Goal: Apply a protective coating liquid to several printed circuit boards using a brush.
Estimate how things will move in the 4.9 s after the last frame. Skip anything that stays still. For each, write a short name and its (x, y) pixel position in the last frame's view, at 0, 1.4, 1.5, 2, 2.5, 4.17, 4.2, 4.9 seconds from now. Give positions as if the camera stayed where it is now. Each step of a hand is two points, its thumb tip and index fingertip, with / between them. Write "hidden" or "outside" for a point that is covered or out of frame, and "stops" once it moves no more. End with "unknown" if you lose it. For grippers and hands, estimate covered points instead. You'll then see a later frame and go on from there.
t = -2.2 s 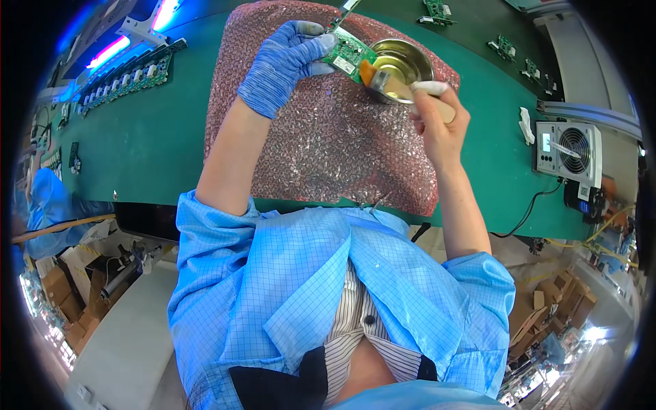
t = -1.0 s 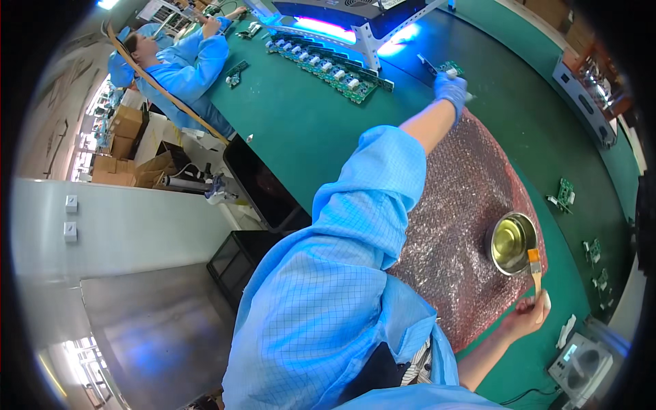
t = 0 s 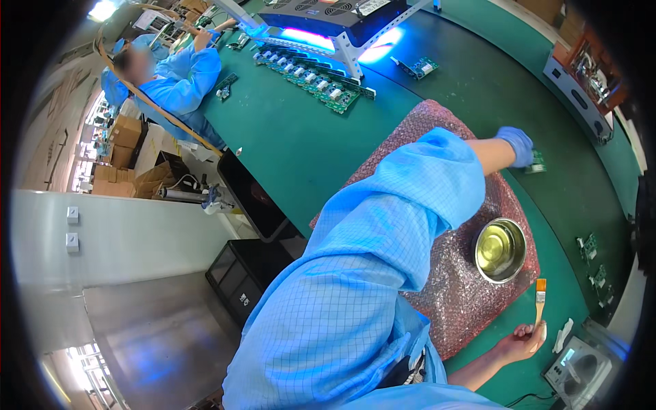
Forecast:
wooden brush with orange bristles: (540, 303) (511, 276) (517, 282) (528, 284) (524, 303) (478, 269) (476, 274) (495, 267)
green circuit board: (534, 162) (487, 119) (485, 137) (470, 194) (466, 207) (459, 252) (458, 251) (468, 235)
left hand: (528, 161)/(522, 156) (462, 116)/(463, 111) (457, 118)/(461, 114) (451, 156)/(455, 158) (452, 168)/(456, 170) (476, 215)/(482, 206) (475, 214)/(481, 205) (472, 200)/(478, 191)
right hand: (545, 326)/(540, 325) (522, 287)/(519, 285) (527, 293)/(524, 290) (536, 303)/(536, 297) (532, 314)/(534, 307) (482, 284)/(485, 272) (483, 286)/(486, 275) (502, 284)/(505, 275)

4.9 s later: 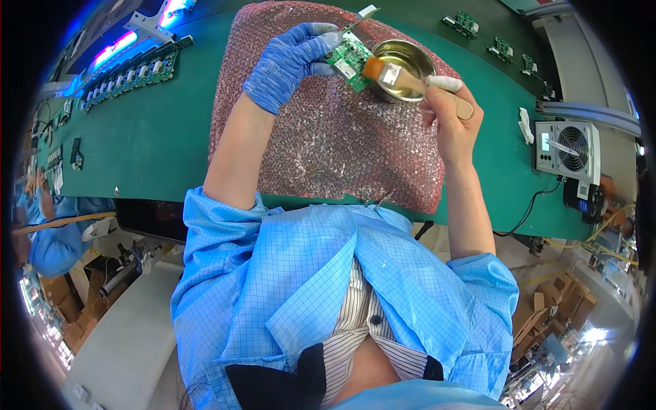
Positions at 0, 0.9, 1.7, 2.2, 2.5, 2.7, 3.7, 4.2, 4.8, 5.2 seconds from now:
wooden brush with orange bristles: (410, 83) (423, 83) (484, 123) (482, 124) (481, 123) (481, 120) (435, 91) (464, 96) (418, 79) (414, 92)
green circuit board: (351, 59) (336, 37) outside outside outside outside outside outside outside hidden
green circuit board: (465, 24) (465, 24) (465, 24) outside outside outside (274, 46) (321, 52) (374, 89) (366, 74)
left hand: (335, 40)/(337, 34) (303, 24)/(310, 23) outside (467, 39)/(443, 20) (439, 21)/(424, 23) outside (245, 49)/(252, 50) (287, 41)/(294, 38) (363, 58)/(370, 59) (357, 51)/(358, 48)
right hand: (431, 92)/(426, 85) (448, 98)/(443, 90) (497, 140)/(492, 134) (495, 139)/(490, 135) (493, 140)/(488, 134) (493, 137)/(488, 132) (451, 92)/(449, 91) (485, 96)/(479, 95) (442, 90)/(435, 80) (432, 92)/(426, 89)

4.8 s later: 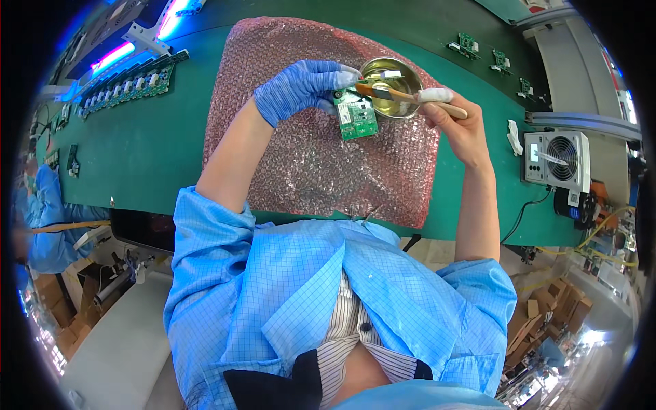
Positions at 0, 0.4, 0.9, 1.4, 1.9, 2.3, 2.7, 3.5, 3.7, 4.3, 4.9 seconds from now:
wooden brush with orange bristles: (404, 97) (400, 109) (386, 98) (405, 98) (409, 99) (406, 99) (411, 100) (473, 131) (470, 132) (464, 122) (422, 107)
green circuit board: (356, 115) (349, 100) (355, 106) (356, 107) (351, 84) (349, 69) (331, 41) (199, 7) stops
green circuit board: (466, 45) (466, 45) (466, 45) (466, 45) (466, 45) (466, 45) (466, 45) (466, 45) (466, 45) (371, 0) (324, 2)
left hand: (351, 77)/(358, 76) (345, 70)/(347, 66) (349, 71)/(350, 68) (349, 76)/(352, 69) (335, 65)/(336, 55) (327, 56)/(325, 48) (305, 25)/(303, 22) outside (434, 33)/(421, 26) outside outside/(291, 3)
right hand: (427, 108)/(421, 97) (418, 110)/(412, 106) (401, 102)/(396, 94) (433, 96)/(424, 91) (428, 105)/(421, 102) (424, 102)/(418, 101) (437, 109)/(432, 101) (486, 151)/(482, 142) (484, 152)/(481, 145) (479, 142)/(474, 132) (440, 105)/(437, 105)

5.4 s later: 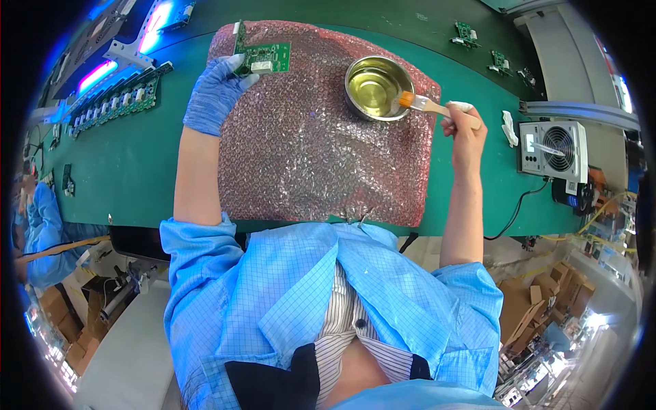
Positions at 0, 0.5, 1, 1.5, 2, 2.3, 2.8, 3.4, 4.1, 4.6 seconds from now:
wooden brush with orange bristles: (435, 107) (424, 98) (386, 100) (382, 103) (393, 112) (383, 118) (375, 119) (389, 96) (469, 117) (469, 114)
green circuit board: (266, 58) (330, 108) (340, 123) (338, 116) (332, 116) (332, 106) (329, 84) (298, 40) (143, 18) (143, 18)
left hand: (234, 58)/(237, 59) (309, 67)/(320, 64) (334, 78)/(338, 75) (331, 74)/(333, 70) (330, 78)/(331, 71) (325, 70)/(327, 63) (309, 65)/(305, 58) (274, 31)/(269, 29) (199, 45)/(199, 46) (178, 113)/(174, 114)
right hand: (455, 106)/(450, 106) (453, 105)/(447, 96) (408, 104)/(403, 95) (401, 108)/(395, 101) (408, 114)/(402, 110) (405, 115)/(398, 111) (397, 114)/(392, 114) (416, 100)/(410, 95) (482, 134)/(477, 128) (483, 130)/(478, 130)

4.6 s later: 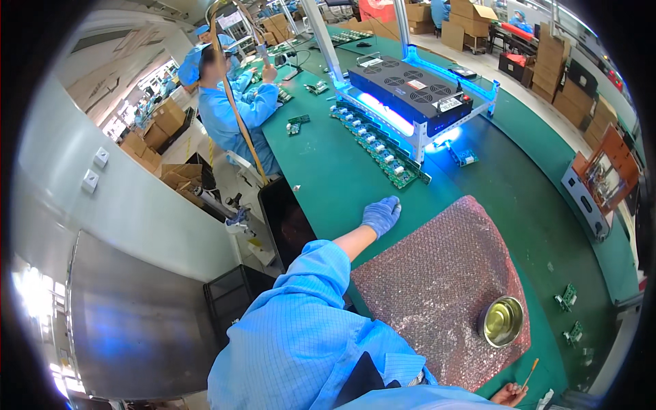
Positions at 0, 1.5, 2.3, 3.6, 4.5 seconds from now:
wooden brush with orange bristles: (529, 375) (529, 374) (531, 373) (518, 371) (514, 347)
green circuit board: (567, 297) (567, 297) (567, 297) (567, 297) (524, 232)
left hand: (400, 207)/(396, 203) (399, 205)/(395, 202) (400, 205)/(396, 202) (554, 279)/(550, 279) (500, 206)/(488, 200)
right hand: (526, 392)/(523, 389) (525, 392)/(526, 385) (526, 392)/(527, 384) (516, 392)/(518, 385) (521, 360)/(520, 356)

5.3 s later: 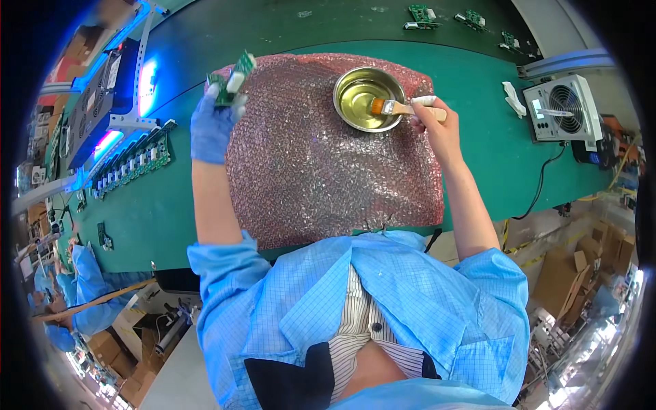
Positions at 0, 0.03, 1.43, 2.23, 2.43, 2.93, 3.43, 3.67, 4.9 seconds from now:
wooden brush with orange bristles: (404, 109) (403, 108) (368, 122) (362, 151) (357, 129) (367, 126) (364, 128) (365, 131) (463, 108)
green circuit board: (236, 79) (236, 87) (325, 158) (320, 148) (329, 151) (322, 148) (305, 126) (303, 125) (177, 77)
left hand: (216, 88)/(228, 87) (214, 96)/(227, 93) (308, 115)/(313, 106) (306, 116)/(306, 107) (309, 115)/(309, 105) (302, 119)/(304, 108) (286, 116)/(280, 107) (283, 117)/(276, 108) (366, 13)/(356, 10)
right hand: (418, 104)/(414, 106) (417, 104)/(414, 105) (386, 120)/(379, 113) (369, 149)/(366, 142) (367, 131)/(362, 123) (388, 123)/(381, 118) (382, 126)/(378, 125) (381, 128)/(376, 127) (480, 119)/(473, 116)

